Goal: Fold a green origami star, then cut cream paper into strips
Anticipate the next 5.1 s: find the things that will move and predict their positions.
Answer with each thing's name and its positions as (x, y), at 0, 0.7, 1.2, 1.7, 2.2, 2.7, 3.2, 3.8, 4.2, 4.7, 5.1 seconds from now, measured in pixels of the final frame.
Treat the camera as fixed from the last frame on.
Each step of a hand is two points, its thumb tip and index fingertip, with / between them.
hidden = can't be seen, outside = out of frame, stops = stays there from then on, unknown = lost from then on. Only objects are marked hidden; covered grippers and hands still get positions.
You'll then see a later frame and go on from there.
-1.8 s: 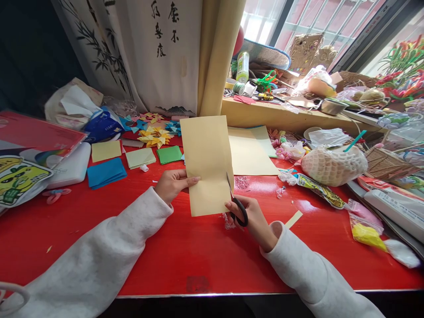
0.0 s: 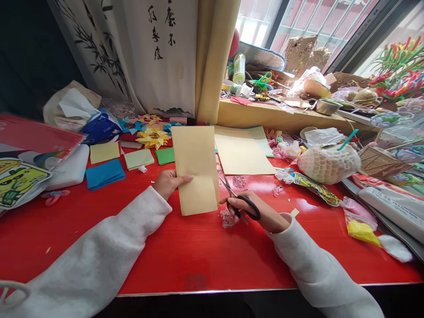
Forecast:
smooth cream paper rectangle: (196, 170) (199, 174) (202, 176) (201, 176) (202, 177) (204, 180) (207, 184) (209, 187) (210, 188) (213, 192) (215, 196)
left hand: (195, 177)/(195, 174) (200, 179)/(199, 176) (201, 182)/(202, 180) (201, 181)/(201, 180) (202, 182)/(201, 181) (203, 184)/(204, 183) (204, 187)/(206, 184) (207, 189)/(208, 187) (209, 192)/(210, 189) (210, 195)/(214, 191) (213, 198)/(215, 195)
right hand: (228, 199)/(233, 214) (222, 202)/(228, 221) (220, 202)/(225, 214) (219, 202)/(223, 212) (220, 200)/(223, 213) (220, 200)/(226, 214) (222, 198)/(228, 214) (222, 198)/(229, 212) (224, 197)/(230, 210) (225, 194)/(233, 209) (226, 192)/(234, 206)

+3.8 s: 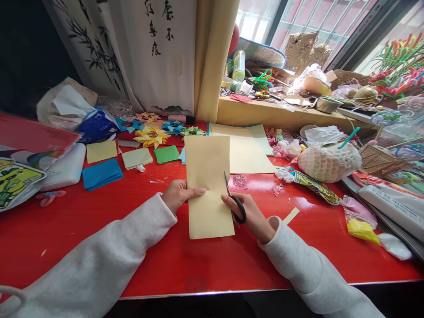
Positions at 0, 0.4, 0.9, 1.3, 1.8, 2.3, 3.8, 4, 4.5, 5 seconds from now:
black-handled scissors: (233, 201) (234, 199) (235, 197) (238, 194) (242, 193) (247, 191) (278, 199) (283, 195) stops
smooth cream paper rectangle: (209, 186) (210, 188) (213, 192) (216, 196) (219, 201) (222, 206) (193, 174) (193, 174) (195, 177) (197, 178)
long thin cream paper strips: hidden hidden hidden hidden hidden hidden (230, 199) (230, 199) (268, 246) (296, 209)
left hand: (207, 189)/(208, 187) (209, 192)/(210, 189) (210, 196)/(214, 191) (213, 198)/(215, 195) (214, 203)/(217, 199) (218, 207)/(219, 205) (193, 177)/(192, 174) (193, 177)/(192, 175) (194, 179)/(193, 176) (195, 181)/(194, 178)
right hand: (223, 199)/(230, 212) (224, 197)/(231, 211) (226, 194)/(234, 209) (227, 192)/(235, 206) (229, 189)/(242, 202) (234, 187)/(243, 199) (268, 190)/(268, 179) (226, 207)/(224, 187) (274, 268)/(257, 241) (323, 224)/(302, 213)

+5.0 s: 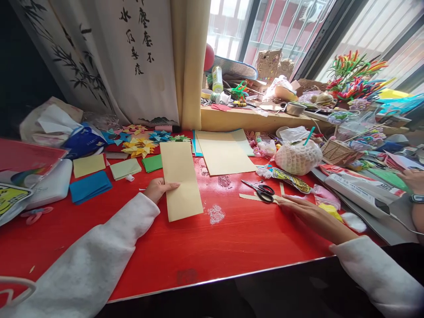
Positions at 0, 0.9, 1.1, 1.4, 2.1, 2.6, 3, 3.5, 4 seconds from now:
smooth cream paper rectangle: (181, 180) (192, 200) (171, 203) (155, 215) stops
creased cream paper rectangle: hidden (209, 199) (207, 192) (207, 195) (196, 221) (193, 224) (191, 220) (186, 205) (201, 181)
left hand: (181, 184)/(181, 182) (183, 183)/(184, 180) (169, 187)/(169, 183) (162, 173)/(159, 173) (179, 179)/(179, 180) (177, 179)/(179, 177) (177, 179)/(179, 179) (182, 183)/(183, 184) (182, 186)/(183, 186)
right hand: (295, 211)/(279, 203) (204, 183)/(201, 189) (213, 177)/(208, 179) (213, 178)/(206, 176) (205, 186)/(200, 191) (179, 174)/(177, 173) (177, 170)/(179, 173) (192, 155)/(193, 159) (216, 141)/(216, 143)

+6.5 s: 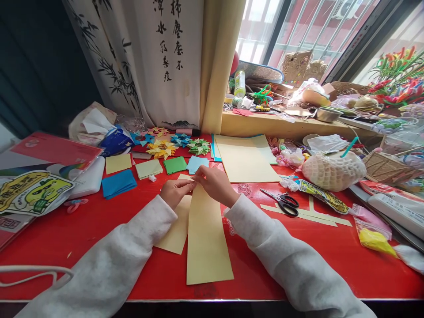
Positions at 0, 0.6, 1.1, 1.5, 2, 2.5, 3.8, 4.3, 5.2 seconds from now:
creased cream paper rectangle: (207, 230) (217, 194) (262, 153) (243, 192) (199, 233) (201, 231) (211, 199) (231, 184) (212, 236)
left hand: (198, 184)/(200, 183) (202, 191)/(206, 190) (197, 187)/(200, 189) (193, 176)/(197, 180) (198, 182)/(198, 182) (198, 183)/(197, 182) (202, 190)/(201, 190) (204, 197)/(203, 198) (203, 187)/(204, 188)
right hand: (195, 175)/(197, 178) (231, 148)/(232, 153) (296, 116)/(291, 121) (250, 141)/(248, 151) (197, 176)/(200, 178) (195, 177)/(198, 180) (228, 152)/(228, 156) (249, 145)/(249, 147) (204, 176)/(207, 181)

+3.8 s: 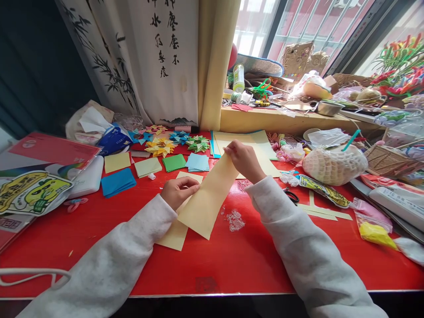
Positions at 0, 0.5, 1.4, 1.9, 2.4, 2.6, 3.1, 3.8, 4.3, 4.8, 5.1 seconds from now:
creased cream paper rectangle: (210, 196) (230, 181) (212, 232) (200, 230) (199, 232) (199, 232) (205, 214) (227, 195) (238, 200) (216, 237) (216, 236)
left hand: (201, 187)/(200, 187) (204, 194)/(203, 195) (202, 184)/(203, 185) (198, 182)/(199, 184) (198, 184)/(197, 189) (199, 185)/(198, 190) (201, 191)/(198, 195) (203, 205)/(199, 207) (201, 224)/(200, 229) (202, 189)/(201, 190) (201, 188)/(199, 190)
right hand: (227, 148)/(227, 152) (248, 141)/(248, 143) (202, 173)/(206, 178) (196, 176)/(199, 178) (198, 175)/(203, 181) (198, 175)/(204, 180) (213, 162)/(218, 169) (236, 151)/(241, 158) (236, 160)/(240, 166) (200, 184)/(202, 184) (199, 179)/(203, 183)

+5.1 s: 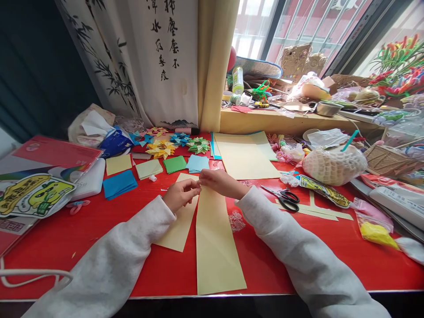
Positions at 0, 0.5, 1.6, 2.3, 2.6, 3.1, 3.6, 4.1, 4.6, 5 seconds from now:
creased cream paper rectangle: (217, 237) (215, 236) (217, 201) (230, 205) (227, 235) (222, 236) (220, 236) (216, 221) (209, 236) (206, 230)
left hand: (202, 189)/(200, 191) (198, 186)/(195, 191) (204, 202)/(199, 205) (203, 228)/(200, 232) (204, 191)/(203, 196) (200, 187)/(201, 187) (199, 186)/(198, 188) (204, 189)/(203, 194) (202, 187)/(203, 190) (204, 190)/(200, 200)
right hand: (200, 181)/(204, 184) (198, 179)/(199, 183) (229, 151)/(230, 158) (227, 161)/(230, 167) (203, 180)/(209, 185) (197, 180)/(202, 183) (197, 179)/(202, 184) (204, 167)/(210, 174) (198, 178)/(201, 183) (203, 171)/(207, 176)

